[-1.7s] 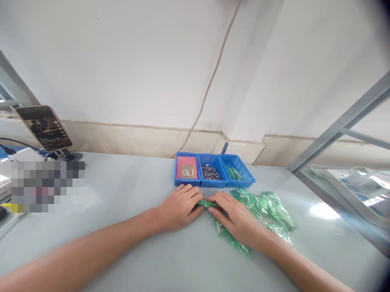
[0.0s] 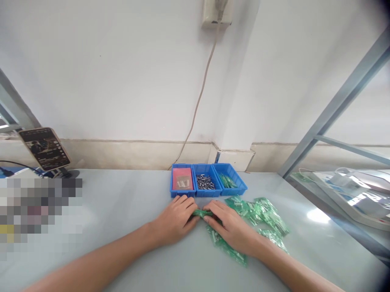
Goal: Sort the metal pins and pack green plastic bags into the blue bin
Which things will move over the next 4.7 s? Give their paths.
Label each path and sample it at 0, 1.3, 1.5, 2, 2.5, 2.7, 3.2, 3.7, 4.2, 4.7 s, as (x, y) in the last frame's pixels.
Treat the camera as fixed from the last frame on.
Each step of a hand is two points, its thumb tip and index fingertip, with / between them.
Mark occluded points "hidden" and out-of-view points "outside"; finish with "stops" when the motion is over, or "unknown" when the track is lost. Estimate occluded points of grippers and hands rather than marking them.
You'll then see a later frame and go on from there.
small green plastic bag: (201, 213) (202, 213) (201, 212) (201, 212) (201, 212) (201, 212) (201, 213) (201, 212) (208, 203) (205, 204)
left hand: (199, 217)/(196, 217) (201, 217)/(194, 219) (201, 217)/(195, 218) (201, 217)/(194, 218) (201, 217)/(194, 217) (201, 217)/(194, 217) (200, 217)/(194, 218) (201, 217)/(194, 219) (198, 217)/(198, 216) (192, 209)/(203, 202)
right hand: (206, 217)/(203, 216) (207, 213)/(207, 220) (207, 213)/(207, 220) (206, 213)/(207, 219) (206, 214)/(206, 219) (206, 214)/(205, 220) (207, 215)/(207, 221) (209, 212)/(203, 212) (216, 199)/(215, 200) (213, 204)/(218, 214)

